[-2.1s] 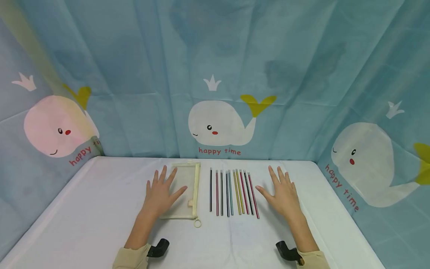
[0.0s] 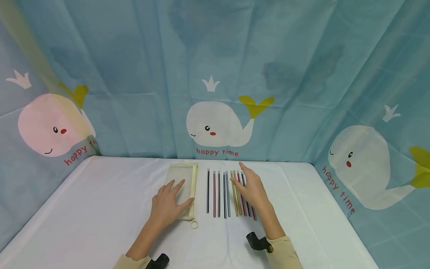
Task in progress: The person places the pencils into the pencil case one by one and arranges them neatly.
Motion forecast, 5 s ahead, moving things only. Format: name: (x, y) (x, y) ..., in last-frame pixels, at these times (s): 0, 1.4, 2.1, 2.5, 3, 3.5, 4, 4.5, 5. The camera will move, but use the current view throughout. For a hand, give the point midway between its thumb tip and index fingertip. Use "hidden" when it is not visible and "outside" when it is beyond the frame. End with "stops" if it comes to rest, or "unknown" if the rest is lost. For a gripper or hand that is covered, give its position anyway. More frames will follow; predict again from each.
left hand: (183, 191) (185, 201) stops
right hand: (232, 172) (205, 178) (200, 180) (199, 183) stops

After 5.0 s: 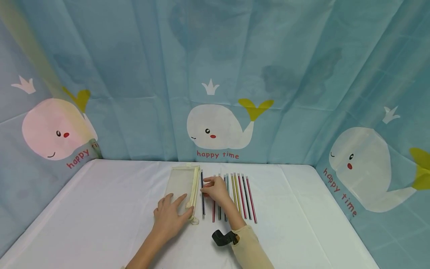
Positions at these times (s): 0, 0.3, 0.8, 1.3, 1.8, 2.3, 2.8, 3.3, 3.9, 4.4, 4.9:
dark blue striped pencil: (203, 193) (201, 192) (197, 194) (184, 193) (171, 191) stops

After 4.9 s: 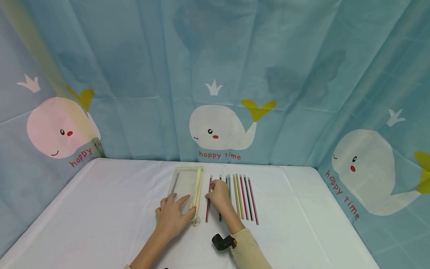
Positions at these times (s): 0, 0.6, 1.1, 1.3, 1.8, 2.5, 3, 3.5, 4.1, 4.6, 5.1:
red and black striped pencil: (209, 199) (210, 198) (211, 196) (211, 195) (210, 193) (204, 194) (200, 195) (197, 196) (173, 193) stops
right hand: (203, 192) (204, 190) (206, 187) (206, 187) (205, 184) (199, 185) (195, 186) (193, 186) (197, 184) (208, 180) (213, 181)

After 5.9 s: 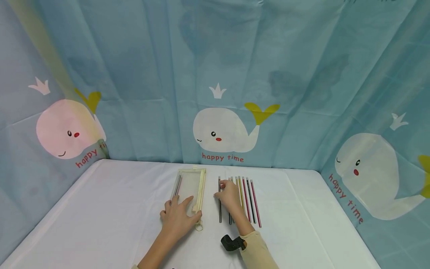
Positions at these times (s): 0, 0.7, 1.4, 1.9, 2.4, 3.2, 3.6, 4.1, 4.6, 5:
black striped pencil: (220, 200) (218, 199) (217, 198) (217, 196) (213, 196) (208, 198) (206, 197) (202, 198) (190, 196) (180, 195)
right hand: (213, 190) (213, 191) (213, 188) (212, 187) (207, 187) (201, 189) (199, 189) (197, 187) stops

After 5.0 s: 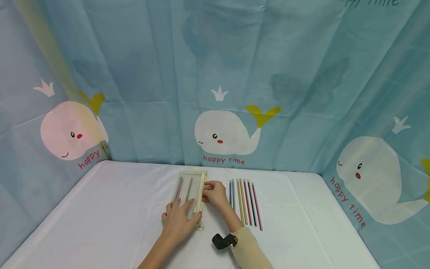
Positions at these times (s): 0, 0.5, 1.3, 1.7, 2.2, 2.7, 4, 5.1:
blue and black striped pencil: (230, 203) (230, 203) (230, 203) (230, 203) (228, 203) (224, 203) (223, 201) (219, 199)
right hand: (197, 189) (205, 189) (223, 187) (225, 189) (222, 192) (216, 195) (219, 193) (214, 191)

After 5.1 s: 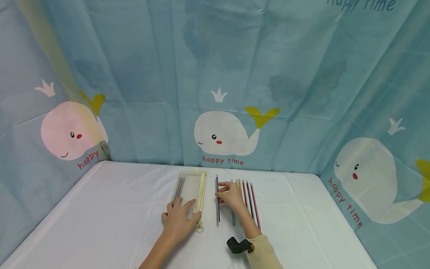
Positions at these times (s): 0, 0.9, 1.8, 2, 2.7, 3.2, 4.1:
blue and black striped pencil: (218, 200) (214, 202) (206, 200) (205, 200) (194, 199) (186, 198) (186, 198)
right hand: (213, 191) (207, 194) (200, 192) (198, 191) (196, 190) (195, 190) (215, 187)

